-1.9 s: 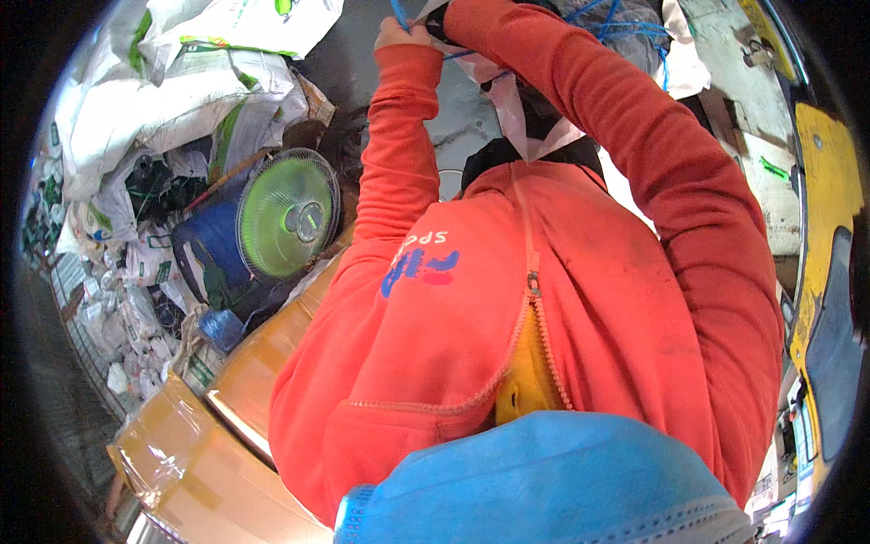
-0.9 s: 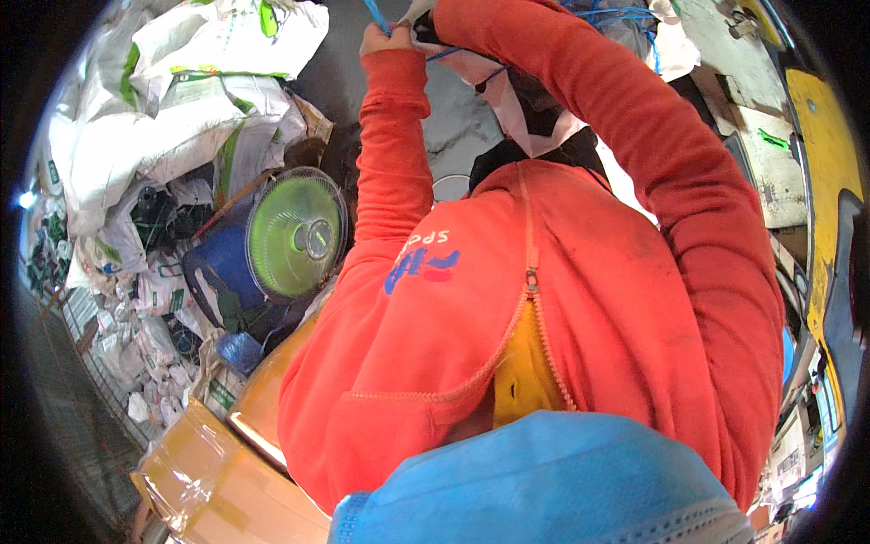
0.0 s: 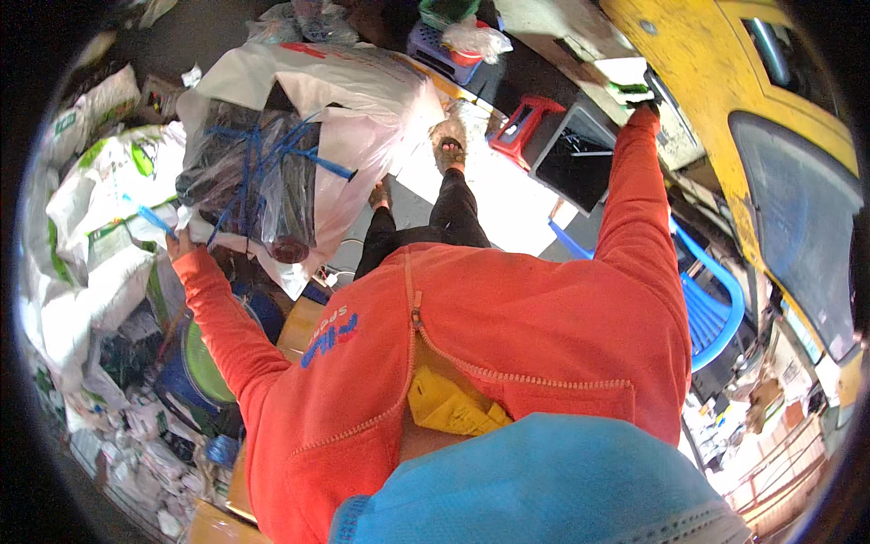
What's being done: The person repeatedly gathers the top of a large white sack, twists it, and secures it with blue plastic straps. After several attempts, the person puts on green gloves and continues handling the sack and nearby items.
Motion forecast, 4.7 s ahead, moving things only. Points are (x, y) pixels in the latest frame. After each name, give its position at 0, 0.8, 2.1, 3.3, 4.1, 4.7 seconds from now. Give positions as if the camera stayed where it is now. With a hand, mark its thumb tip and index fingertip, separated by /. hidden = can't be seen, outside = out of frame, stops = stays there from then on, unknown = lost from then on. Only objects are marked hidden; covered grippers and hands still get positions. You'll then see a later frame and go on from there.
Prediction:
blue plastic strap: (170, 227) (192, 305) (294, 198) (276, 187) (212, 225) (232, 192)
large white sack: (319, 136) (319, 136) (308, 142) (285, 164) (262, 198) (310, 167)
left hand: (183, 223)/(175, 215) (130, 292)/(141, 286) (282, 214)/(299, 205) (290, 180)/(301, 176) (218, 248)/(224, 223) (201, 209)/(215, 204)
right hand: (648, 95)/(643, 91) (181, 295)/(171, 280) (250, 165)/(248, 152) (242, 191)/(234, 188) (186, 216)/(192, 213) (270, 167)/(267, 150)

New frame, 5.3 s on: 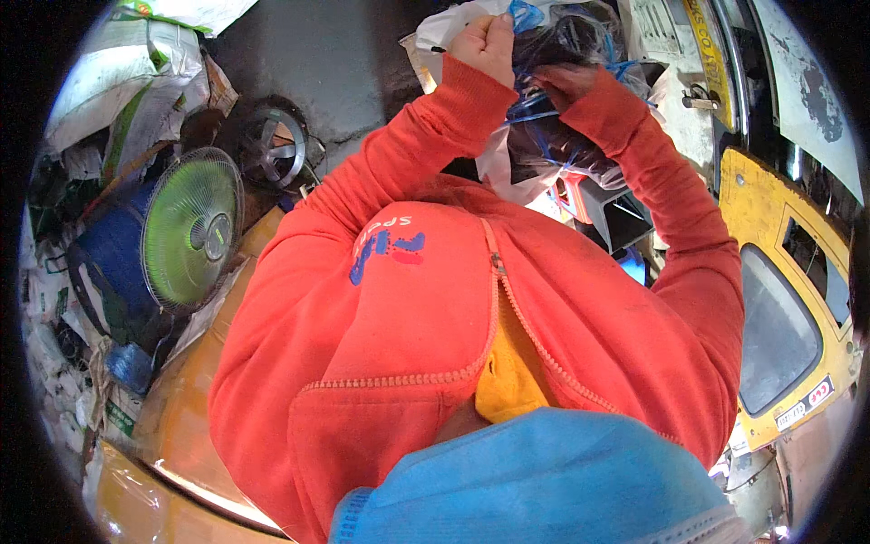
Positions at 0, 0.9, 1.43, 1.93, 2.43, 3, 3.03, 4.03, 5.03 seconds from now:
blue plastic strap: (523, 48) (523, 61) (517, 54) (509, 48) (517, 55) (529, 79) (522, 77) (501, 63) (506, 68)
large white sack: (523, 102) (523, 102) (523, 102) (523, 102) (523, 102) (528, 99) (525, 100) (505, 104) (506, 98)
left hand: (500, 23)/(509, 43) (500, 26)/(504, 54) (536, 19)/(517, 30) outside/(467, 13) (491, 7)/(491, 33) (533, 40)/(538, 52) (531, 51)/(527, 55) (498, 74)/(499, 65) (471, 60)/(472, 56)
right hand: (540, 85)/(533, 74) (570, 87)/(567, 78) (576, 85)/(568, 71) (582, 129)/(620, 125) (541, 137)/(574, 116) (491, 90)/(477, 83) (491, 93)/(478, 85) (513, 26)/(521, 26) (456, 86)/(480, 83)

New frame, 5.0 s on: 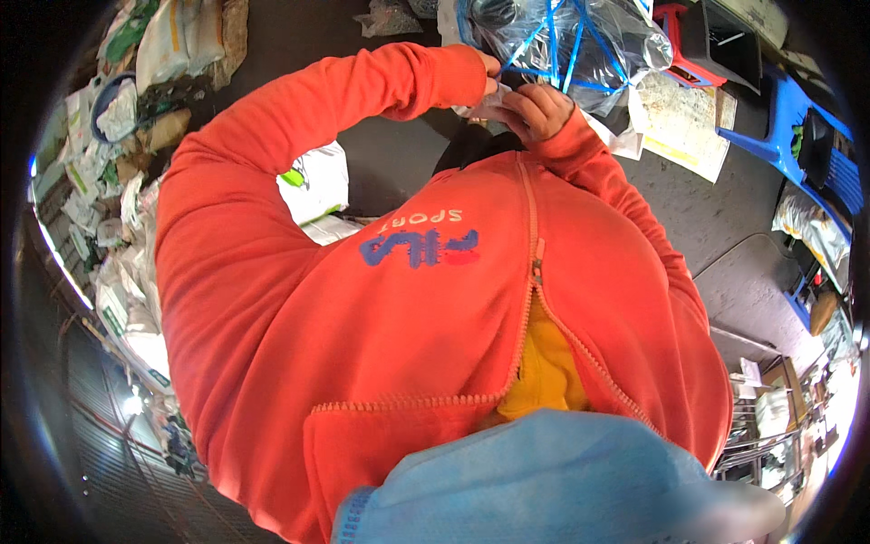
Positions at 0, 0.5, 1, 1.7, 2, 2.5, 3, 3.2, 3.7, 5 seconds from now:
blue plastic strap: (510, 65) (528, 63) (528, 74) (526, 66) (524, 71) (534, 75) (531, 83) (526, 88) (519, 84) (518, 69)
large white sack: (551, 68) (541, 73) (526, 67) (535, 57) (535, 63) (536, 65) (549, 55) (553, 51) (543, 63) (550, 75)
left hand: (489, 86)/(488, 80) (529, 83)/(512, 90) (542, 77)/(507, 82) (534, 63)/(513, 85) (534, 60)/(514, 89) (536, 66)/(528, 95) (533, 72)/(524, 99) (526, 73)/(521, 100) (513, 76)/(529, 82) (512, 68)/(506, 62)
right hand: (502, 113)/(507, 98) (491, 89)/(504, 89) (499, 88)/(512, 87) (513, 90)/(525, 89) (513, 95)/(525, 99) (519, 93)/(527, 98) (528, 101)/(521, 102) (510, 110)/(516, 100) (511, 101)/(502, 107) (445, 48)/(443, 34)

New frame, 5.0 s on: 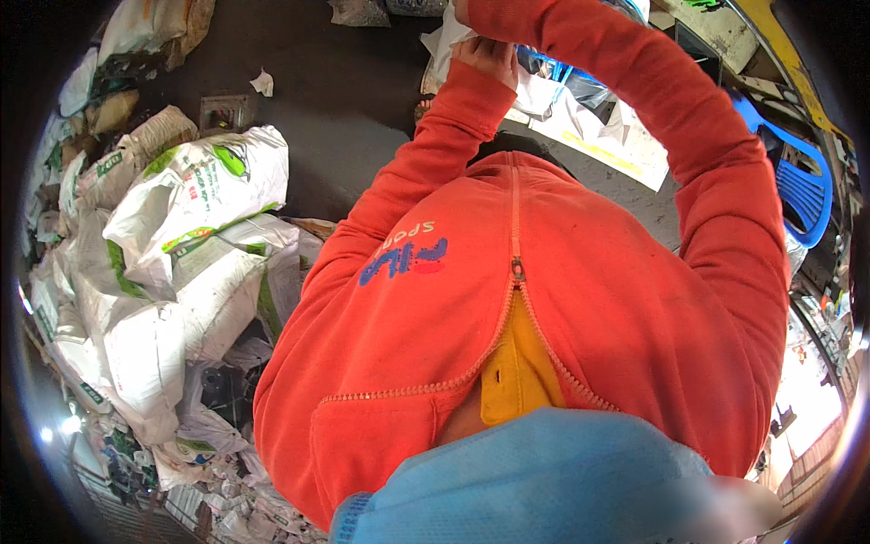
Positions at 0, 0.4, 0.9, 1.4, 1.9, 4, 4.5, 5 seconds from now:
blue plastic strap: (523, 52) (519, 55) (522, 51) (520, 52) (540, 46) hidden hidden hidden
large white sack: (537, 68) (530, 57) (530, 56) (533, 59) (536, 61) hidden (542, 49) (542, 49)
black plastic tray: hidden (766, 162) (766, 162) (766, 162) (766, 162) (766, 162) (754, 152) (676, 153)
left hand: (513, 52)/(510, 44) (514, 53)/(503, 47) (514, 59)/(511, 55) (533, 33)/(519, 61) (535, 33)/(520, 57) unknown
right hand: (459, 18)/(461, 5) (528, 66)/(528, 62) (514, 62)/(522, 64) (515, 67)/(526, 63) (526, 65)/(534, 62) (721, 217)/(719, 212) (749, 169)/(754, 168) (735, 167)/(734, 158)

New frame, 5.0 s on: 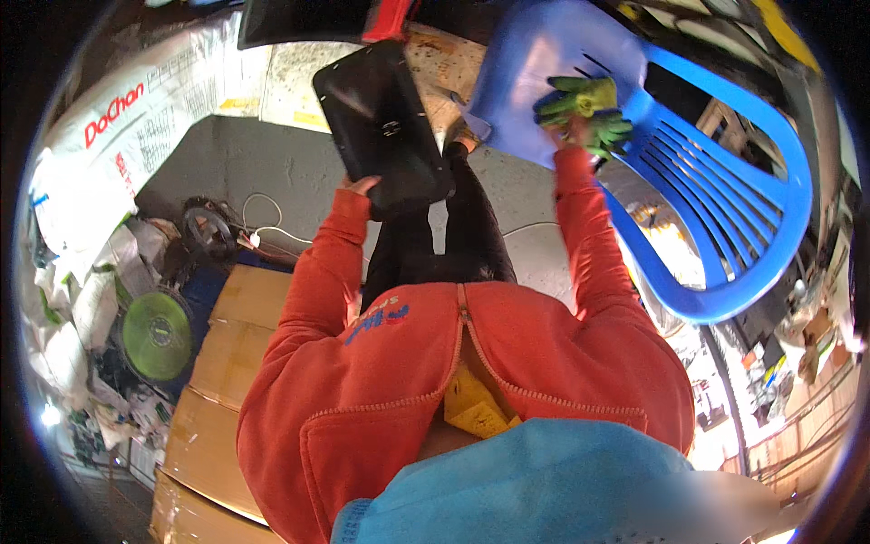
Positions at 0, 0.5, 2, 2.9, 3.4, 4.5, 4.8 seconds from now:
black plastic tray: (382, 128) (347, 94) (351, 76) stops
green work glove: (580, 99) (589, 82) hidden (407, 107) (405, 174) (409, 176) (400, 174)
green work glove: (598, 129) (569, 100) hidden (450, 112) (438, 155) stops
left hand: (375, 175)/(373, 168) (361, 109)/(351, 116) unknown
right hand: (539, 132)/(551, 115) (572, 86)/(581, 78) unknown

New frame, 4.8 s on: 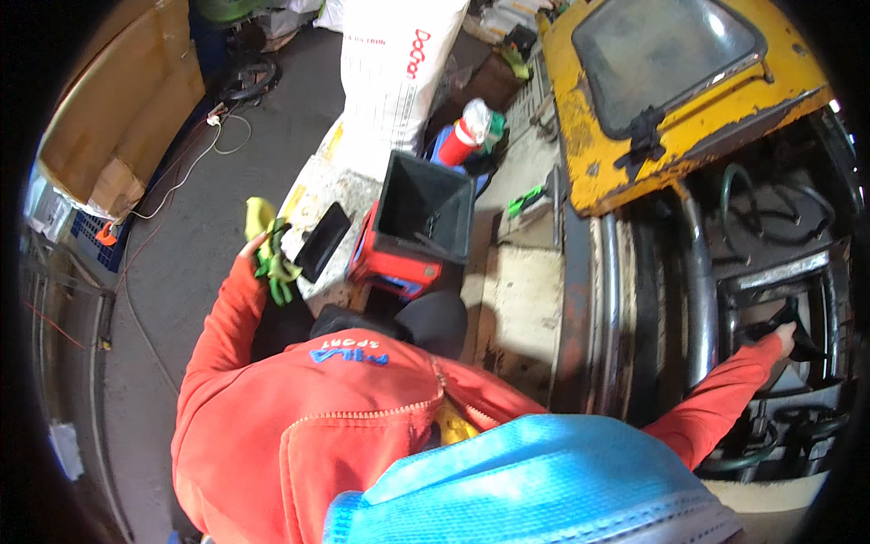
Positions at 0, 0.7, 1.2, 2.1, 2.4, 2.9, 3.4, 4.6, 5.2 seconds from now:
black plastic tray: (786, 329) (517, 225) (413, 206) stops
green work glove: (264, 234) (262, 225) (263, 226) (272, 223) (275, 220) (257, 226) (354, 214) (390, 296) (341, 279)
green work glove: (279, 269) (276, 265) (273, 267) (286, 260) (290, 262) (280, 261) (388, 241) (406, 229) (406, 229)
yellow sliding machine door with window: (666, 82) (666, 82) (666, 82) (685, 168) (699, 259) (675, 335) (603, 381) stops
left hand: (265, 232)/(278, 236) (259, 232)/(277, 230) (258, 230)/(278, 230) (272, 225)/(289, 226) (275, 227)/(291, 225) (256, 231)/(276, 226) (339, 204)/(382, 199) (323, 275)/(328, 263) (351, 271)/(343, 270)
right hand: (791, 320)/(783, 339) (588, 246)/(582, 238) (506, 149)/(526, 150) (697, 254)/(723, 295) (698, 474)/(728, 413) (685, 534)/(713, 484) (405, 260)/(397, 243) (403, 277)/(408, 266) (340, 301)/(355, 282)

